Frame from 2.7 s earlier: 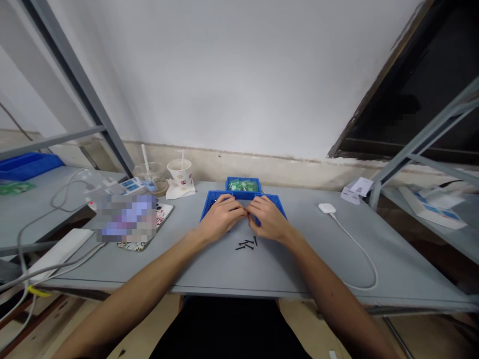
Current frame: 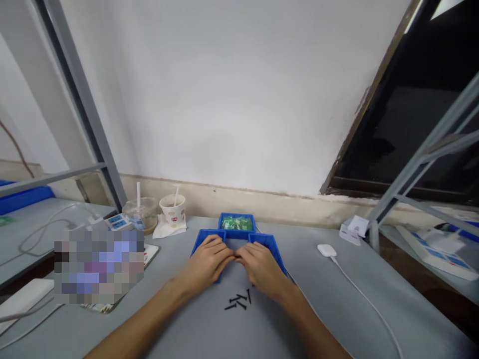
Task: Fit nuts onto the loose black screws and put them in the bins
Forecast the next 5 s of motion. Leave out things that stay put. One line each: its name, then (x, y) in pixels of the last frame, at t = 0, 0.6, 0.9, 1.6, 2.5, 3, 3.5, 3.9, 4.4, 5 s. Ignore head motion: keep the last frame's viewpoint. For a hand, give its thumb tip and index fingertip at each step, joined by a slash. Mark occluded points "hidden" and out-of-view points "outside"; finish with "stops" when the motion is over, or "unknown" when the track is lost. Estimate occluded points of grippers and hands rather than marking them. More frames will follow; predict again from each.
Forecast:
black screw: (231, 307) (231, 307) (231, 307) hidden (235, 255) stops
left hand: (234, 256)/(234, 259) (234, 256)/(233, 259) (234, 260)/(234, 262) (234, 311)/(231, 309) (232, 256)/(232, 257) (229, 256)/(232, 252) stops
right hand: (237, 257)/(238, 262) (239, 256)/(239, 261) (259, 242)/(257, 248) (249, 248)/(260, 266) (239, 260)/(238, 258) (238, 258)/(235, 255) (238, 258)/(234, 252) (237, 258)/(234, 253) (236, 260)/(235, 251) (235, 261)/(234, 255)

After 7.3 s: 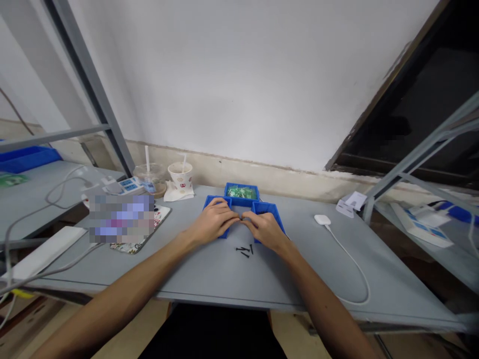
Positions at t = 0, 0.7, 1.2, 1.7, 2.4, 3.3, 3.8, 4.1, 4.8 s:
black screw: (239, 249) (239, 249) (239, 249) (239, 237) (240, 222) (241, 219) stops
left hand: (237, 220)/(239, 221) (238, 220)/(239, 220) (242, 234)/(241, 234) (238, 247)/(234, 250) (237, 223)/(237, 224) (237, 223)/(240, 222) (239, 221)/(241, 220) stops
right hand: (241, 222)/(240, 219) (242, 222)/(239, 221) (272, 203)/(270, 206) (270, 203)/(268, 213) (247, 224)/(244, 225) (243, 225)/(239, 220) (243, 222)/(239, 218) stops

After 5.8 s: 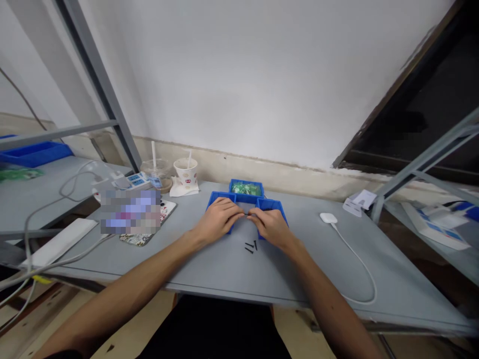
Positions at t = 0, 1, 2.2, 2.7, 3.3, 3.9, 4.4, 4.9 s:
left hand: (243, 214)/(244, 216) (244, 215)/(244, 217) (245, 217)/(245, 218) (245, 220)/(245, 221) (250, 249)/(248, 248) (247, 230)/(247, 231) (243, 216)/(243, 215) (243, 215)/(244, 216)
right hand: (248, 218)/(247, 214) (248, 218)/(246, 214) (247, 220)/(245, 217) (280, 202)/(278, 206) (272, 202)/(275, 216) (253, 217)/(255, 223) (250, 216)/(245, 214) (248, 218)/(246, 213)

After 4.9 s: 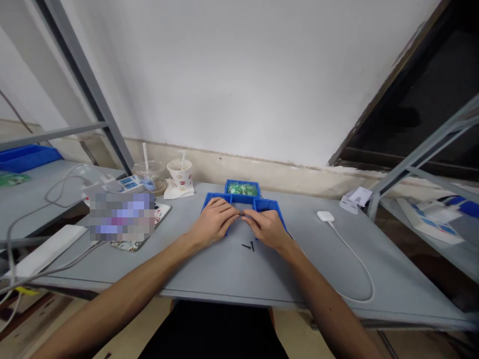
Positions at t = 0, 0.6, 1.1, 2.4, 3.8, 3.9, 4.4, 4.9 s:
black screw: (245, 246) (245, 246) (245, 246) (245, 246) hidden hidden (241, 215) (242, 214)
left hand: (238, 216)/(239, 217) (238, 216)/(240, 218) (238, 217)/(240, 219) (240, 218)/(240, 220) (245, 246)/(245, 246) (245, 245)/(247, 244) (238, 216)/(240, 217) (239, 215)/(239, 216)
right hand: (243, 219)/(241, 213) (242, 219)/(242, 214) (242, 220)/(242, 217) (244, 218)/(243, 220) (256, 213)/(253, 218) (250, 217)/(249, 222) (243, 220)/(242, 221) (244, 216)/(242, 215)

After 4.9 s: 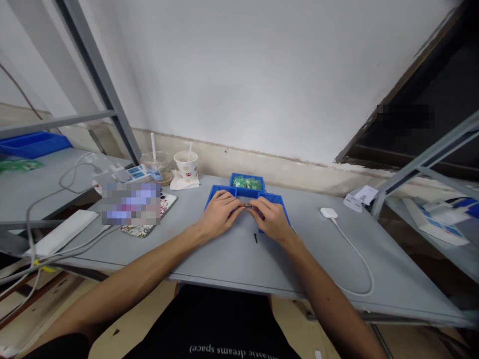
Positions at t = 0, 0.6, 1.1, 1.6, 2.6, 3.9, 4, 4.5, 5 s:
left hand: (245, 208)/(244, 209) (244, 207)/(244, 209) (244, 207)/(244, 209) (245, 208)/(245, 210) (246, 209)/(245, 211) (247, 210)/(246, 213) (247, 210)/(246, 212) (252, 239)/(259, 239) (250, 241)/(255, 242)
right hand: (249, 209)/(248, 207) (249, 209)/(248, 208) (248, 210)/(247, 208) (247, 211)/(247, 208) (247, 211)/(247, 209) (251, 210)/(249, 214) (257, 208)/(255, 213) (290, 191)/(285, 192) (271, 196)/(267, 200)

